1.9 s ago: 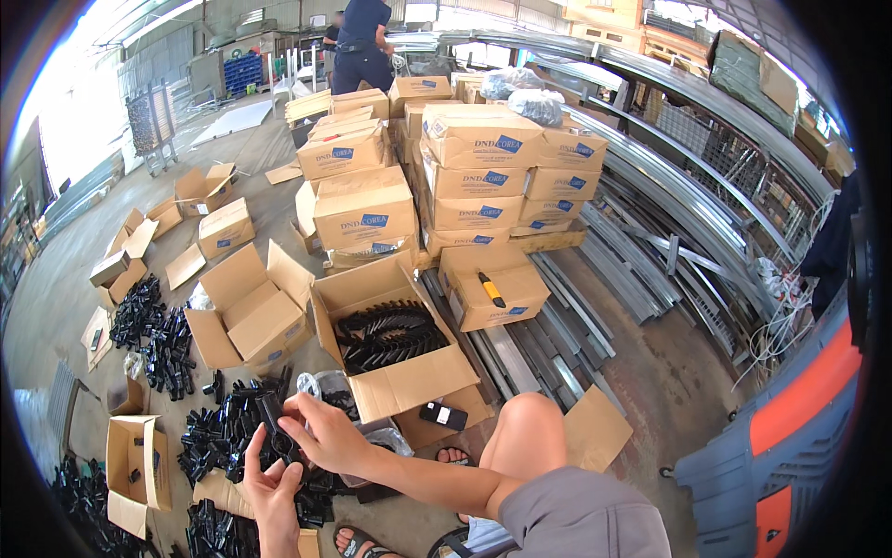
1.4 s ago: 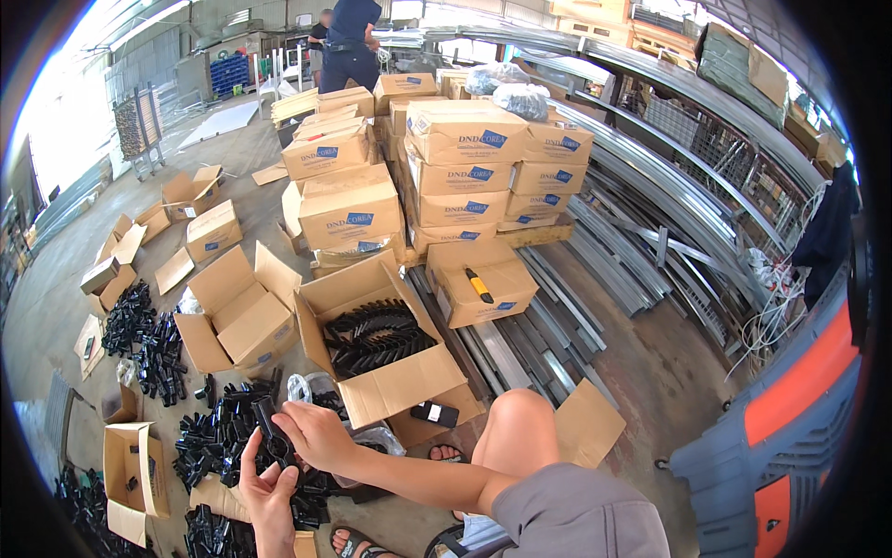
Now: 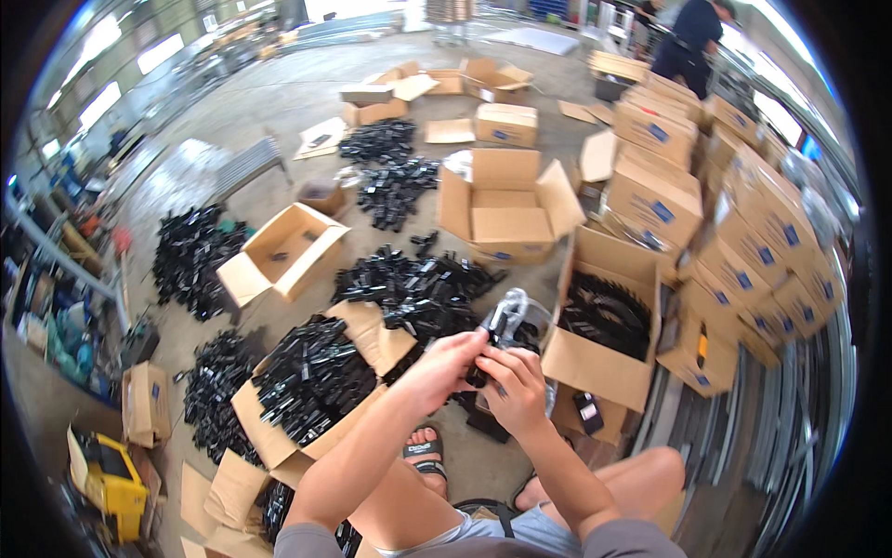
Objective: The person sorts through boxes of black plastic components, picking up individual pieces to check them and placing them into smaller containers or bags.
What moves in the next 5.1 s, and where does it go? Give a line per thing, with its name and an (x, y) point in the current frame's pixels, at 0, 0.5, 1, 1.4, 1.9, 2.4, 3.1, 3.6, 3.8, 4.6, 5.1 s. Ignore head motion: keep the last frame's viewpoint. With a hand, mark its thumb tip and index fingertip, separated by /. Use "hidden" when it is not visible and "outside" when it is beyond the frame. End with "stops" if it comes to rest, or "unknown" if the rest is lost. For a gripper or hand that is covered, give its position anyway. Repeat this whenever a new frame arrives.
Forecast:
black tubular clamp component: (486, 354) (489, 334) (499, 338) (490, 342) (474, 338) (454, 328) (450, 332) (443, 329) (439, 333) (444, 340) (452, 338)
left hand: (477, 326)/(490, 346) (487, 358)/(489, 335) (491, 367)/(488, 344) (482, 382)/(476, 351) (466, 375)/(462, 347) (444, 356)/(437, 325) (439, 360)/(435, 329) (430, 354)/(427, 327) (428, 358)/(425, 329) (427, 365)/(428, 340) (429, 365)/(431, 330)
right hand: (486, 376)/(485, 357) (508, 325)/(506, 306) (514, 333)/(512, 314) (505, 332)/(503, 315) (487, 330)/(484, 314) (509, 372)/(510, 374) (510, 367)/(511, 366) (520, 322)/(520, 329) (518, 321)/(523, 324) (454, 338)/(453, 329) (480, 331)/(479, 323)

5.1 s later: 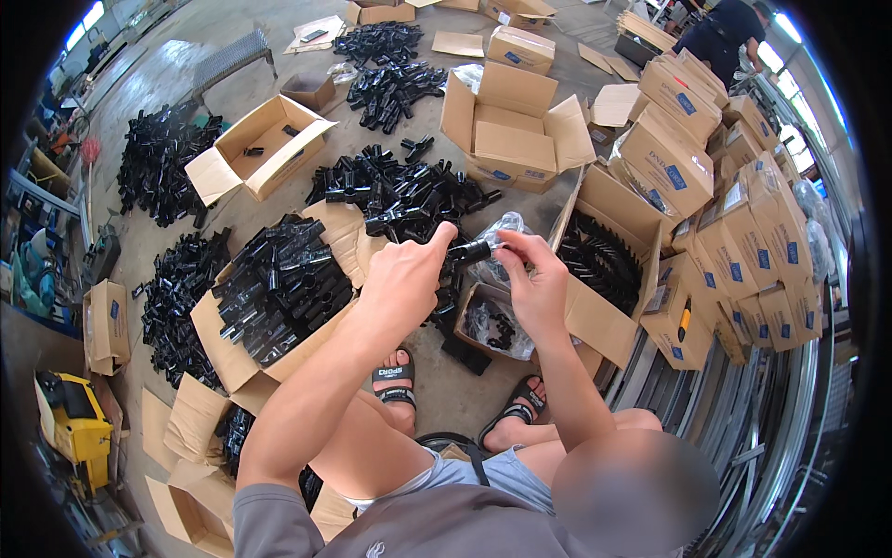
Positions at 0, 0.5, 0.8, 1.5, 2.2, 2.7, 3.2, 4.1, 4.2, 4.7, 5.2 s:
black tubular clamp component: (467, 254) (480, 259) (489, 271) (493, 253) (534, 264) (530, 257) stops
left hand: (434, 282)/(445, 240) (458, 293)/(484, 236) (465, 303)/(498, 244) (477, 294)/(481, 233) (532, 310)/(519, 247) (530, 302)/(514, 239) (521, 303)/(513, 239) stops
right hand: (501, 252)/(501, 242) (497, 271)/(489, 257) (499, 276)/(490, 264) (515, 273)/(514, 262) (554, 273)/(556, 268) (546, 270)/(549, 262) (538, 269)/(540, 259) (547, 274)/(549, 263) (544, 276)/(546, 262) (539, 273)/(543, 261) (545, 268)/(537, 271)

